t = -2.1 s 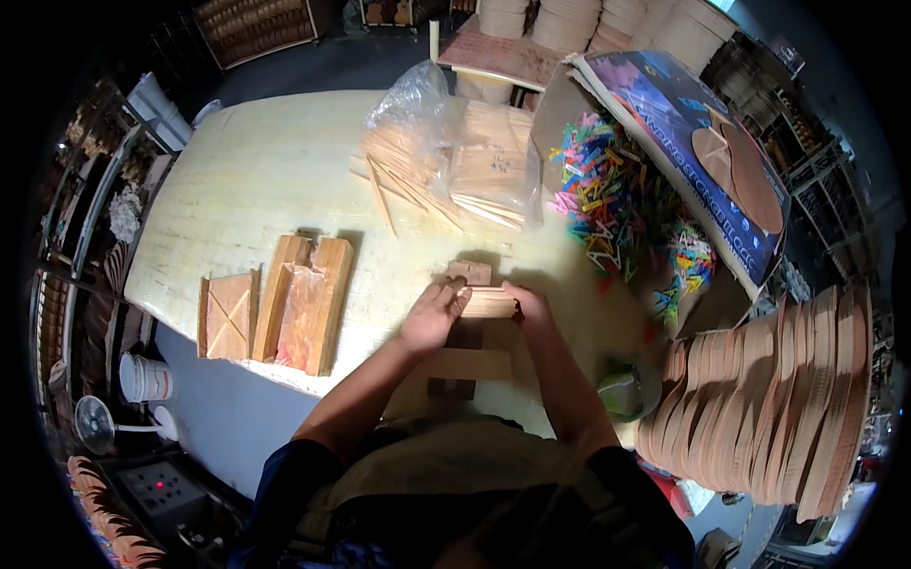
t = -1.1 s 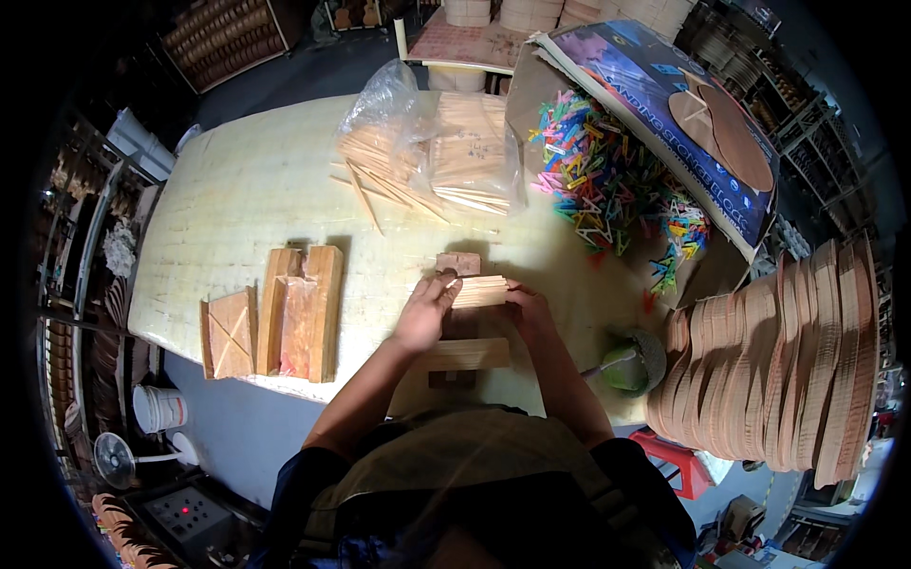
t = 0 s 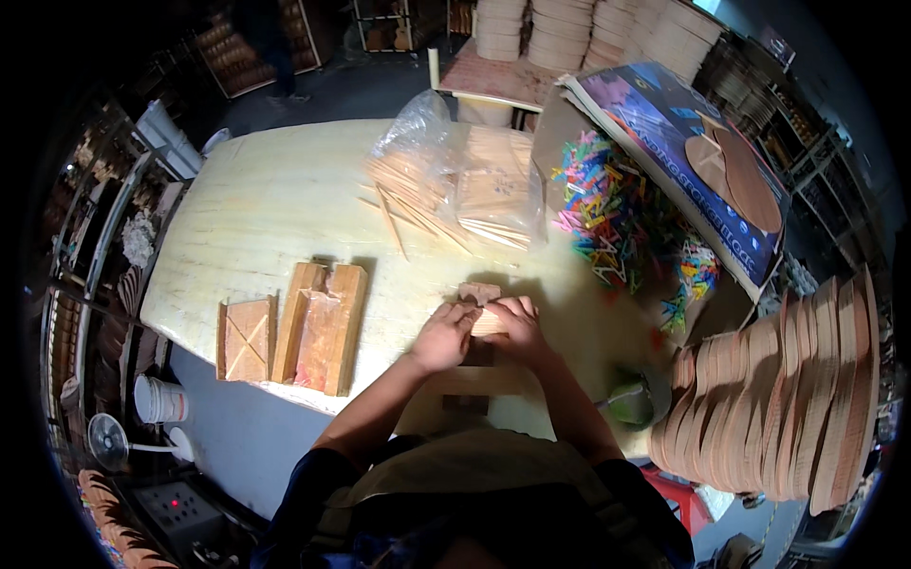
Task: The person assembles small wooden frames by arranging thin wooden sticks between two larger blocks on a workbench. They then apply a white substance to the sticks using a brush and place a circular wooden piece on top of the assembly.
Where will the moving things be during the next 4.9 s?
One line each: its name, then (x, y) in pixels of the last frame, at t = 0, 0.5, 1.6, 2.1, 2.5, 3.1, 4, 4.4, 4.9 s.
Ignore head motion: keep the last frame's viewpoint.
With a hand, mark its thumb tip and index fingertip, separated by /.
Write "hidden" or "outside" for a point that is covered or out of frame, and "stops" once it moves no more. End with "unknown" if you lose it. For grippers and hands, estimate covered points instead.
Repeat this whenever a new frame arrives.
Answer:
small bunch of long wooden sticks: (414, 218) (414, 218) (414, 218) (414, 218) (408, 216) (376, 230) (381, 270) (307, 343) (330, 349)
left hand: (466, 332)/(480, 310) (412, 285)/(422, 277) (276, 348)/(270, 331) (320, 339)/(302, 315) (311, 346)/(297, 319) (310, 343)/(299, 314) (310, 333)/(287, 309) (317, 344)/(319, 321) (322, 348)/(324, 338)
right hand: (481, 343)/(488, 306) (529, 296)/(528, 279) (346, 362)/(374, 332) (416, 227)/(438, 221) (408, 237)/(421, 209) (389, 243)/(394, 230) (379, 291)/(390, 281) (320, 343)/(321, 336) (445, 143)/(482, 128)

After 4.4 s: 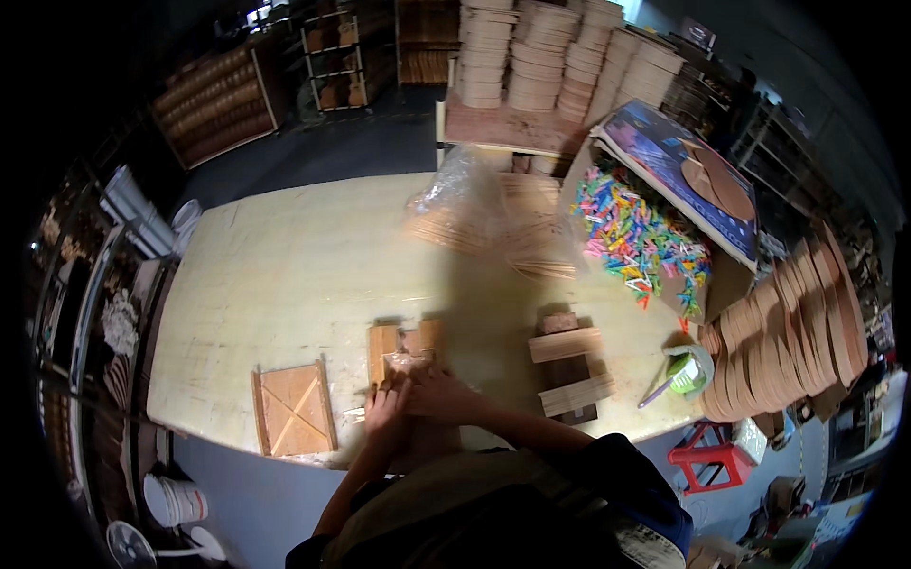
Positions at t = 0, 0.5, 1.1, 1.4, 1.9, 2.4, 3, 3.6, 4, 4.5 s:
small bunch of long wooden sticks: (399, 408) (415, 409) (421, 412) (435, 407) (442, 405) (421, 401) (424, 404) (423, 409) (426, 415) (428, 419)
large bunch of long wooden sticks: hidden hidden hidden hidden hidden (536, 168) (409, 369) stops
clear plastic bag of long sticks: (454, 203) (454, 205) (444, 238) (444, 236) (449, 230) (455, 213) (465, 223) stops
left hand: (403, 407)/(405, 384) (406, 411)/(405, 401) (409, 417)/(407, 407) (415, 414)/(410, 399) (412, 412)/(411, 401) (428, 412)/(410, 382) (423, 413)/(417, 393) (423, 432)/(413, 402) (425, 435)/(422, 414) (426, 436)/(420, 418)
right hand: (415, 404)/(413, 398) (484, 193)/(515, 176) (432, 254)/(431, 248) (429, 229)/(429, 222) (453, 246)/(456, 232) (502, 219)/(506, 218) (438, 376)/(438, 345) (491, 403)/(488, 404) (495, 403)/(495, 409) (481, 421)/(483, 432)

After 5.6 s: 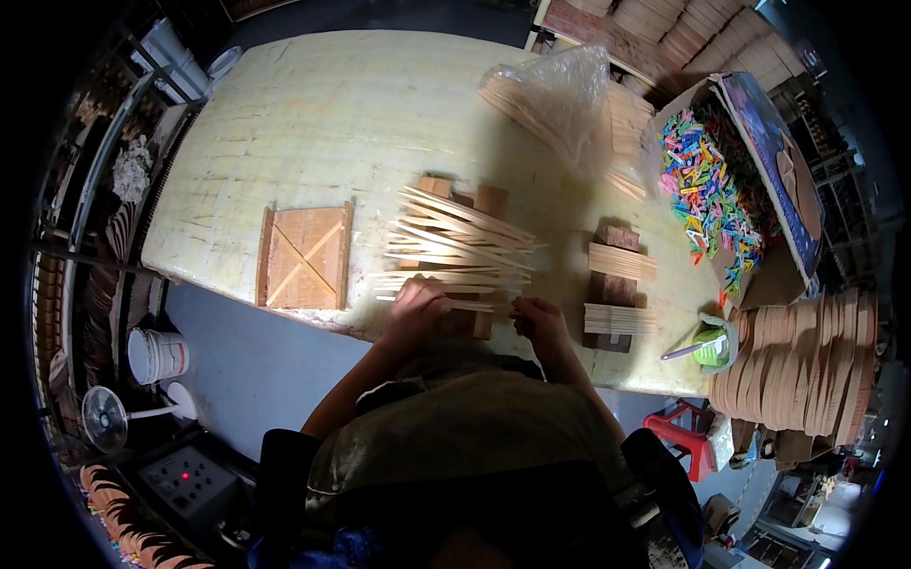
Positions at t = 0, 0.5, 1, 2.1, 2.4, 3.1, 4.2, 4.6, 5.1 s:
left hand: (446, 315)/(446, 303) (444, 312)/(447, 298) (446, 314)/(449, 301) (367, 348)/(362, 335) (350, 429)/(342, 423) (365, 457)/(359, 453) (360, 464)/(358, 462) (409, 324)/(411, 305) (439, 316)/(447, 299)
right hand: (520, 300)/(513, 305) (522, 287)/(515, 293) (522, 296)/(515, 296) (538, 278)/(552, 289) (543, 262)/(551, 265) (545, 274)/(553, 274) (530, 296)/(525, 296) (529, 281)/(519, 281) (526, 276)/(520, 291)

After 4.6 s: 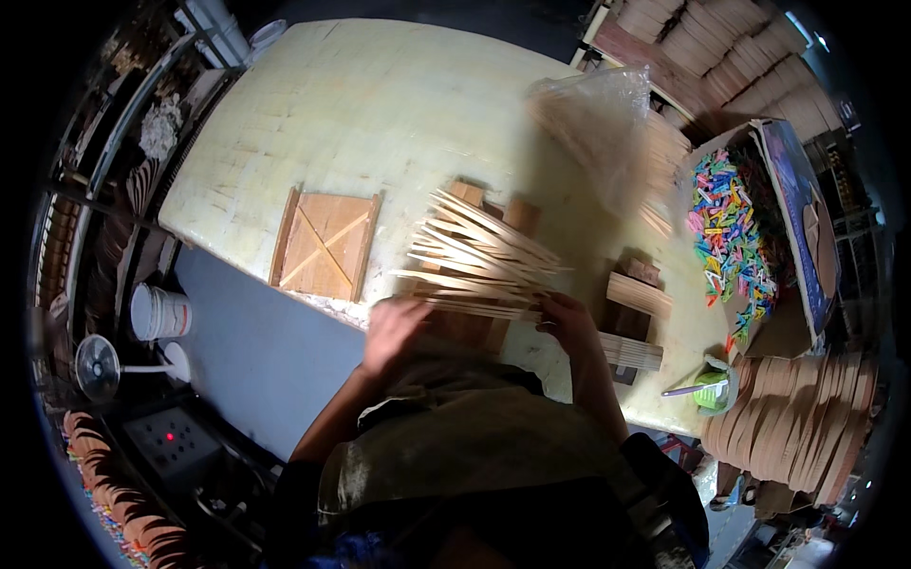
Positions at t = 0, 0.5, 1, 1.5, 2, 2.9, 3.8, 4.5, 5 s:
left hand: (422, 326)/(427, 308) (453, 323)/(463, 308) (451, 318)/(462, 304) (450, 315)/(462, 299) (451, 315)/(460, 298) (452, 315)/(461, 293) stops
right hand: (546, 301)/(536, 299) (543, 295)/(535, 309) (541, 294)/(533, 308) (539, 293)/(533, 295) (534, 290)/(528, 289) (532, 291)/(525, 294) (544, 285)/(537, 283) (543, 291)/(532, 289) (541, 278)/(535, 283)

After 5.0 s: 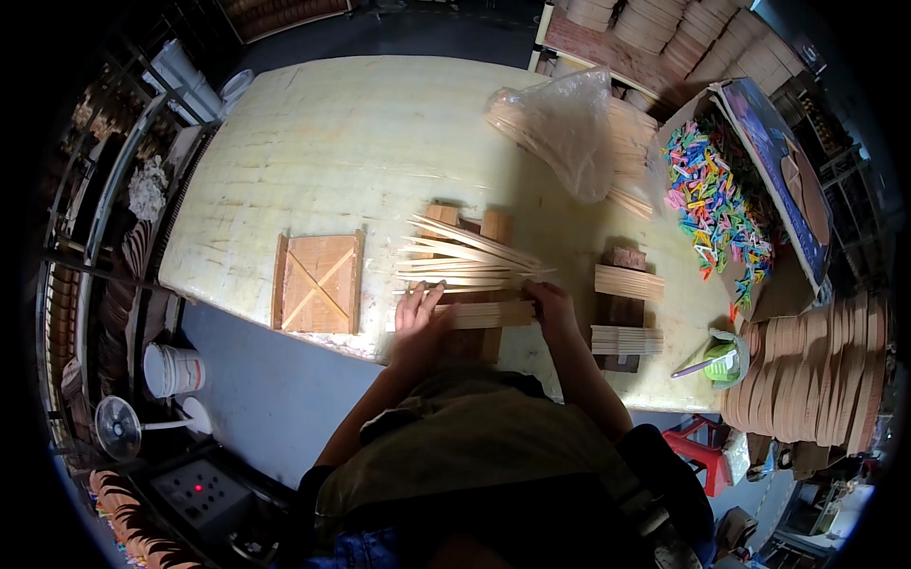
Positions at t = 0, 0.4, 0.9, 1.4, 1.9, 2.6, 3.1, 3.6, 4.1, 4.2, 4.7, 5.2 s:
left hand: (444, 327)/(452, 304) (448, 331)/(454, 307) (446, 330)/(454, 303) (445, 329)/(454, 303) (450, 332)/(453, 303) (448, 330)/(452, 304) (448, 331)/(455, 307) (450, 335)/(465, 316) (451, 335)/(464, 317) (451, 336)/(465, 318) (447, 337)/(453, 308) (354, 295)/(367, 271)
right hand: (529, 283)/(525, 289) (527, 295)/(521, 297) (532, 288)/(526, 289) (529, 298)/(520, 296) (532, 324)/(523, 306) (535, 313)/(525, 304) (534, 322)/(522, 310) (534, 324)/(521, 314) (536, 314)/(525, 307) (536, 311)/(525, 307) (519, 322)/(526, 297) (549, 301)/(554, 276)

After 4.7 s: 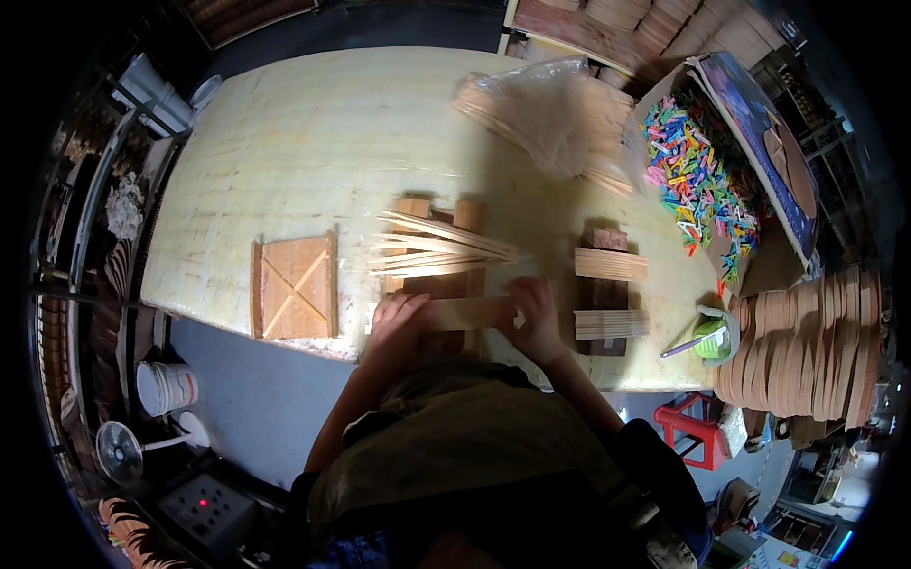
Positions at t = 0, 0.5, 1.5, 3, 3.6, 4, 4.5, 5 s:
left hand: (427, 332)/(431, 303) (330, 297)/(342, 271) (430, 279)/(435, 276) (427, 271)/(426, 267) (425, 274)/(431, 261) (426, 274)/(434, 257) stops
right hand: (500, 312)/(505, 286) (529, 288)/(533, 262) (521, 263)/(514, 264) (506, 256)/(501, 253) (502, 247)/(498, 247) stops

